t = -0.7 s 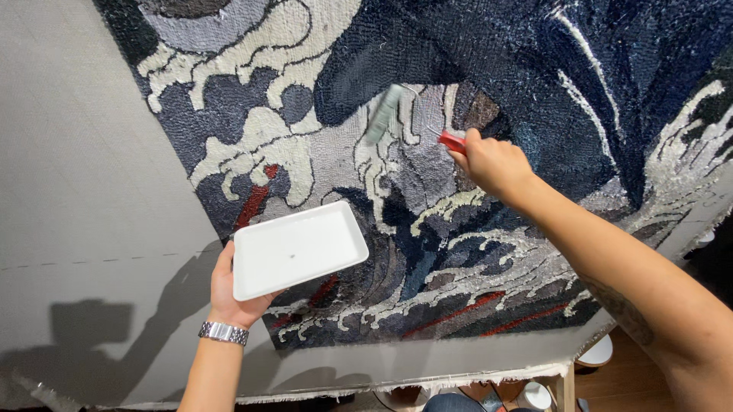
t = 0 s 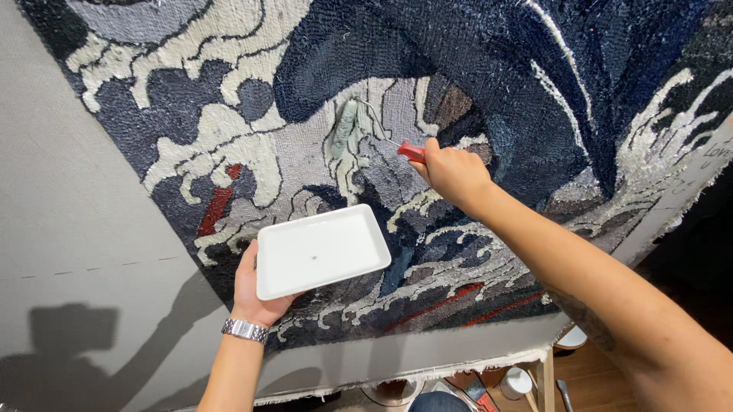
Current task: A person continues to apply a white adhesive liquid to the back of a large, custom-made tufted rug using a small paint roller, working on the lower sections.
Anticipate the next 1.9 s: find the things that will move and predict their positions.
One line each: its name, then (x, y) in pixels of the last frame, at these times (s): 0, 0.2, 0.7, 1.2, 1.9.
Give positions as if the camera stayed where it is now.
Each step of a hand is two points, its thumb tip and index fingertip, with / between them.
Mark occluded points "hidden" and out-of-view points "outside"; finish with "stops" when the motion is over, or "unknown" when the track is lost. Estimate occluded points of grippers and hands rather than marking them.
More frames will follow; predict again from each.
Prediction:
white plastic tray: (322, 252) (327, 251) (332, 260) (314, 265) (357, 256)
small paint roller with red handle: (381, 137) (421, 152) (419, 163) (396, 163) (528, 156)
left hand: (258, 239)/(292, 233) (264, 236)/(297, 234) (270, 250)/(302, 243) (249, 254)/(282, 246) (295, 242)/(330, 236)
right hand: (416, 166)/(436, 161) (450, 182)/(472, 177) (460, 186)/(478, 175) (436, 181)/(452, 168) (559, 176)/(595, 167)

